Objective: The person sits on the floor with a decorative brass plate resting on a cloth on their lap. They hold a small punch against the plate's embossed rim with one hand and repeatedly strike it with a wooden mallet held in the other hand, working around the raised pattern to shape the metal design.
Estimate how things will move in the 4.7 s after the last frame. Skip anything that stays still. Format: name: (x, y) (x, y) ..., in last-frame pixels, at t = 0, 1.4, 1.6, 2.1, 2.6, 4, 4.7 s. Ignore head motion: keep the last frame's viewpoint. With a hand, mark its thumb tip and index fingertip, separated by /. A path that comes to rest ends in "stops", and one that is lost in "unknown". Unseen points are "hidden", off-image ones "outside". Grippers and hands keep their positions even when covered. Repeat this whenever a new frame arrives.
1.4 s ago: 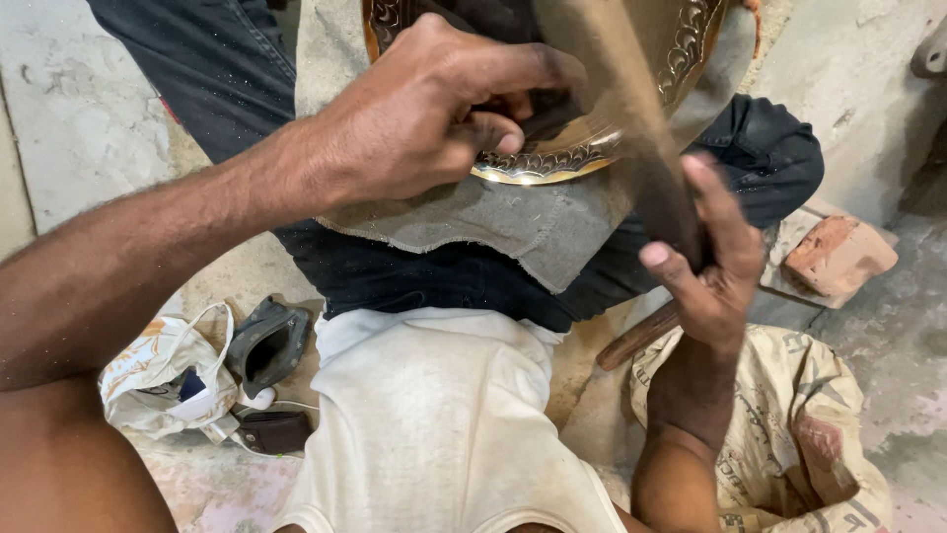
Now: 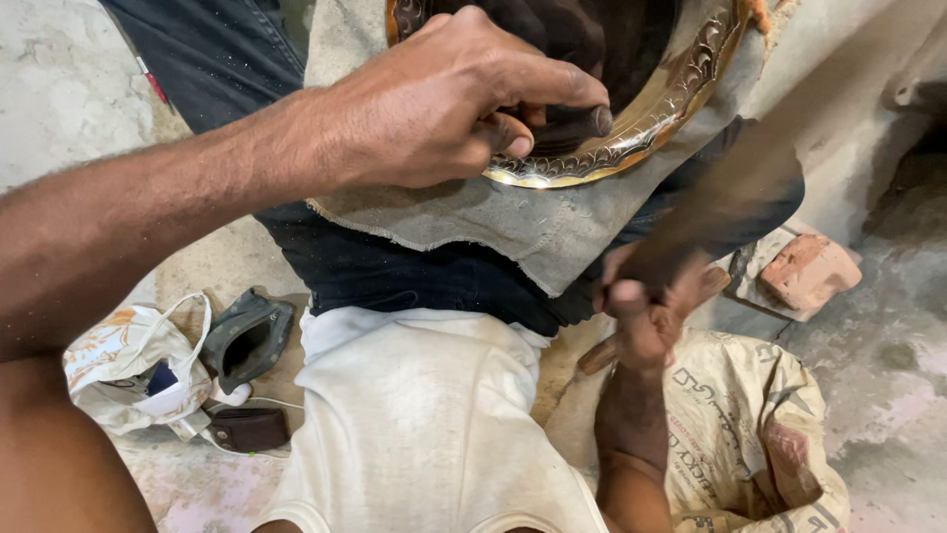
wooden mallet stick: (755, 163) (650, 174) (690, 195) (715, 214) (634, 192) (633, 226) (608, 208)
small metal punch: (570, 129) (570, 136) (571, 137) (570, 142) (566, 143) (566, 132) (556, 143)
left hand: (531, 132)/(597, 89) (526, 139)/(603, 105) (528, 133)/(603, 106) (519, 128)/(604, 110) (523, 130)/(605, 111) (512, 138)/(589, 104) (510, 131)/(577, 103)
right hand: (627, 281)/(667, 230) (631, 304)/(649, 268) (623, 307)/(642, 273) (610, 314)/(620, 292) (591, 320)/(599, 307) (570, 335)/(572, 308) (558, 336)/(565, 306)

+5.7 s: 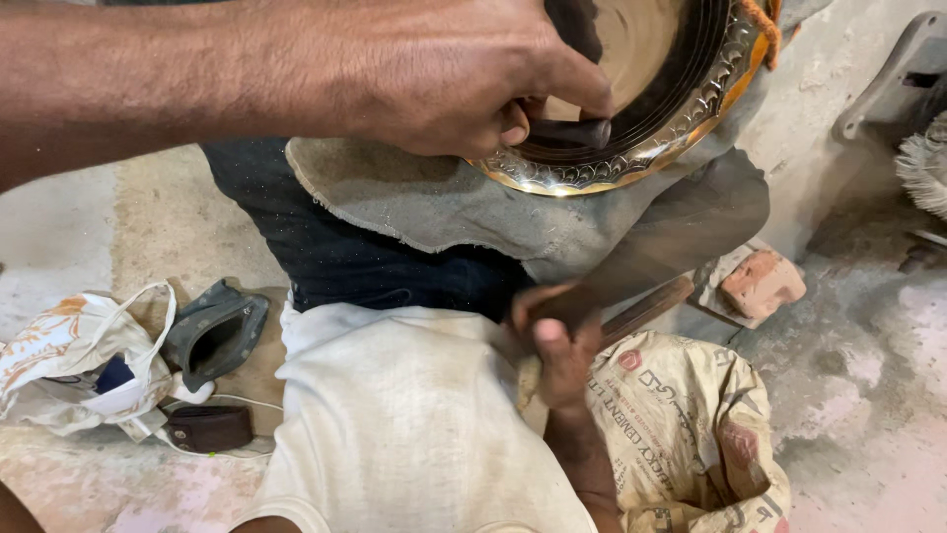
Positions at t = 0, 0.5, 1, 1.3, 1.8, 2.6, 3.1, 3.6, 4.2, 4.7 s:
wooden mallet stick: (651, 252) (671, 252) (628, 219) (573, 221) (616, 244) (613, 259) (780, 212) (845, 121) (735, 159) (766, 158)
small metal punch: (570, 133) (566, 134) (561, 136) (551, 136) (548, 139) (540, 147) (547, 114) (556, 73) (559, 127) (555, 125)
left hand: (524, 125)/(590, 105) (502, 123)/(572, 106) (489, 123)/(562, 109) (472, 124)/(546, 115) (443, 126)/(518, 119) (444, 131)/(523, 135) (471, 80)/(528, 62) (509, 137)/(573, 65) (529, 160)/(583, 97) (525, 156)/(573, 103)
right hand: (561, 332)/(555, 302) (546, 334)/(547, 303) (534, 336)/(536, 307) (517, 336)/(519, 301) (520, 344)/(517, 310) (502, 334)/(509, 302) (584, 281)/(630, 262) (748, 139)/(887, 97) (662, 225)/(761, 162) (687, 225)/(753, 168)

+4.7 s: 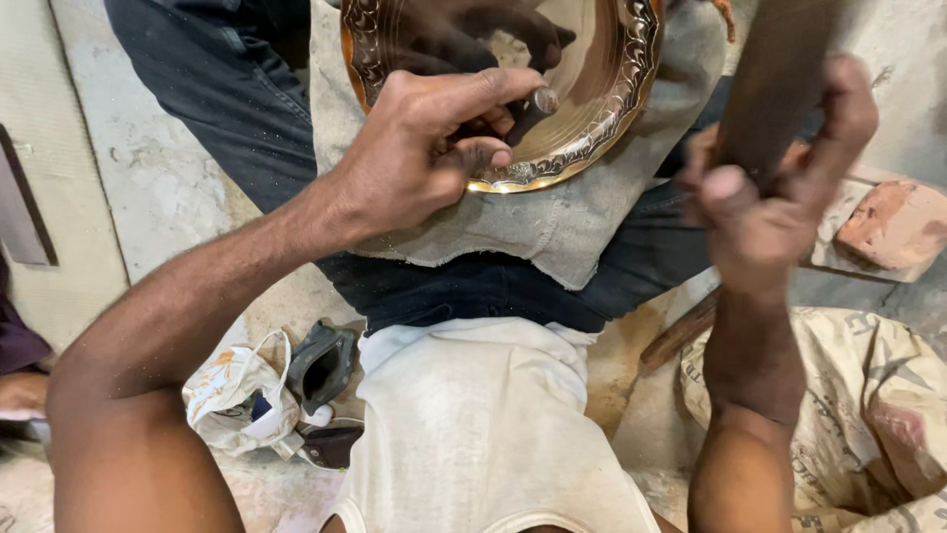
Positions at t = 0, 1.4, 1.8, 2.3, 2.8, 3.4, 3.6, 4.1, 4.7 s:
wooden mallet stick: (781, 67) (599, 101) (590, 104) (703, 84) (712, 92) (612, 105) (653, 123) (650, 108) (617, 125)
small metal punch: (530, 111) (531, 126) (521, 133) (530, 113) (532, 113) (524, 126) (533, 119) (534, 122) (524, 127)
left hand: (513, 149)/(537, 85) (512, 154)/(548, 87) (510, 154)/(539, 97) (504, 143)/(545, 79) (503, 139)/(542, 86) (499, 136)/(542, 83) (502, 136)/(546, 81) (500, 134)/(544, 83) (489, 134)/(547, 89)
right hand: (705, 170)/(774, 82) (664, 220)/(722, 132) (646, 236)/(690, 152) (693, 186)/(779, 90) (685, 210)/(768, 134) (669, 225)/(730, 156) (672, 235)/(738, 162) (673, 239)/(737, 160) (669, 260)/(732, 177)

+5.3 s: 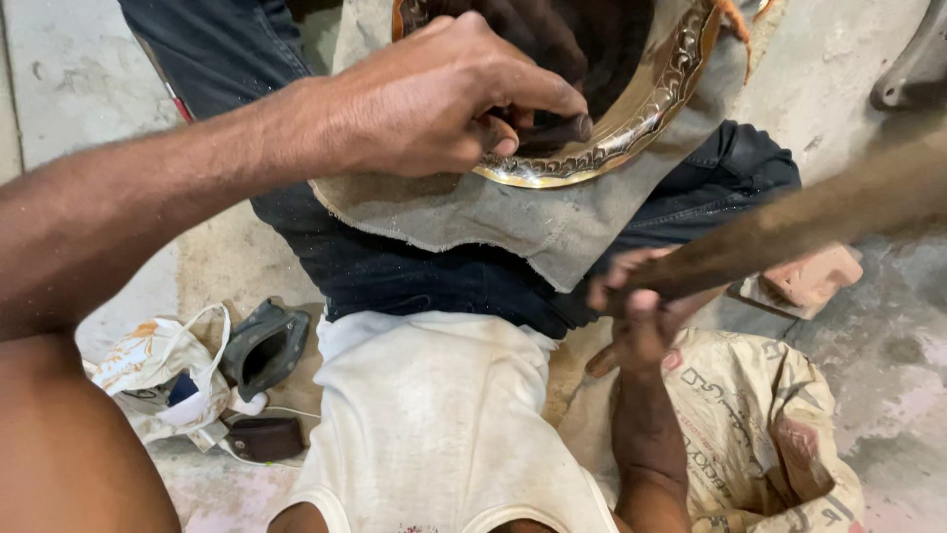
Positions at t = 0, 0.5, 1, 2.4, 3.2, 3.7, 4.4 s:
wooden mallet stick: (784, 225) (661, 196) (676, 191) (663, 228) (666, 241) (587, 210) (655, 242)
small metal punch: (556, 133) (553, 136) (550, 137) (550, 129) (545, 136) (539, 141) (543, 120)
left hand: (506, 133)/(576, 102) (506, 128)/(573, 103) (506, 128)/(575, 107) (503, 123)/(568, 95) (496, 126)/(564, 107) (492, 126)/(560, 109) (491, 116)/(559, 93)
right hand: (639, 294)/(658, 259) (617, 295)/(629, 270) (596, 305)/(613, 280) (577, 320)/(571, 297) (563, 322)/(563, 295) (543, 322)/(547, 289) (566, 316)/(561, 287)

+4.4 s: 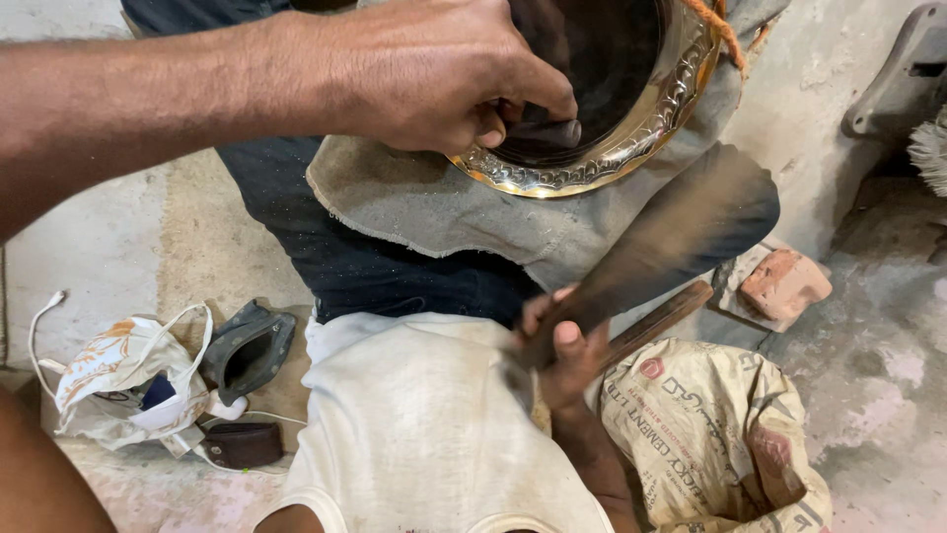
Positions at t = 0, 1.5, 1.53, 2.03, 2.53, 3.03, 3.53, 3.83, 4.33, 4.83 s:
wooden mallet stick: (644, 255) (601, 232) (567, 223) (619, 233) (622, 287) (554, 231) (745, 42) (846, 58) (703, 102) (675, 89)
small metal punch: (543, 133) (542, 134) (536, 134) (536, 136) (536, 135) (529, 137) outside (520, 44) (560, 117) (558, 114)
left hand: (493, 127)/(559, 108) (483, 128)/(556, 103) (483, 128)/(556, 104) (481, 133)/(556, 107) (482, 134)/(554, 103) (496, 112)/(537, 91) outside (499, 122)/(545, 55) (535, 153)/(587, 95) (536, 149)/(574, 88)
right hand: (556, 324)/(551, 296) (523, 331)/(524, 301) (520, 327)/(521, 297) (534, 335)/(530, 305) (517, 336)/(513, 310) (516, 329)/(523, 308) (634, 130)/(714, 115) (738, 77)/(834, 20) (701, 194)/(774, 124) (693, 198)/(730, 121)

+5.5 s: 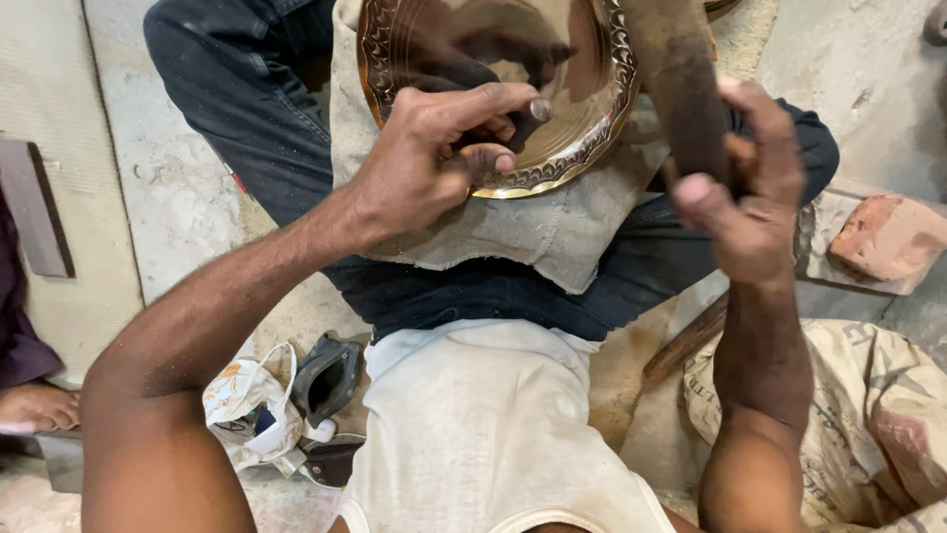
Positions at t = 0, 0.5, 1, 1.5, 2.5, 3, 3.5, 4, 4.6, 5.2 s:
wooden mallet stick: (681, 81) (587, 101) (723, 88) (748, 112) (626, 102) (689, 134) (626, 155) (688, 195) (728, 175) (645, 158)
small metal punch: (527, 123) (524, 130) (529, 129) (533, 131) (532, 136) (535, 141) (530, 130) (534, 132) (534, 137) (534, 143)
left hand: (515, 156)/(521, 121) (513, 158)/(531, 110) (514, 156)/(540, 104) (509, 158)/(541, 105) (512, 162)/(543, 104) (507, 159)/(542, 115) (501, 142)/(538, 96) (507, 145)/(543, 97) (506, 153)/(548, 103) (500, 152)/(546, 112)
right hand: (675, 193)/(705, 112) (666, 205)/(696, 129) (673, 202)/(718, 124) (707, 205)/(753, 125) (668, 236)/(709, 162) (641, 253)/(680, 187) (641, 266)/(646, 245) (642, 291)/(639, 261) (616, 298)/(618, 275) (581, 294)/(590, 269)

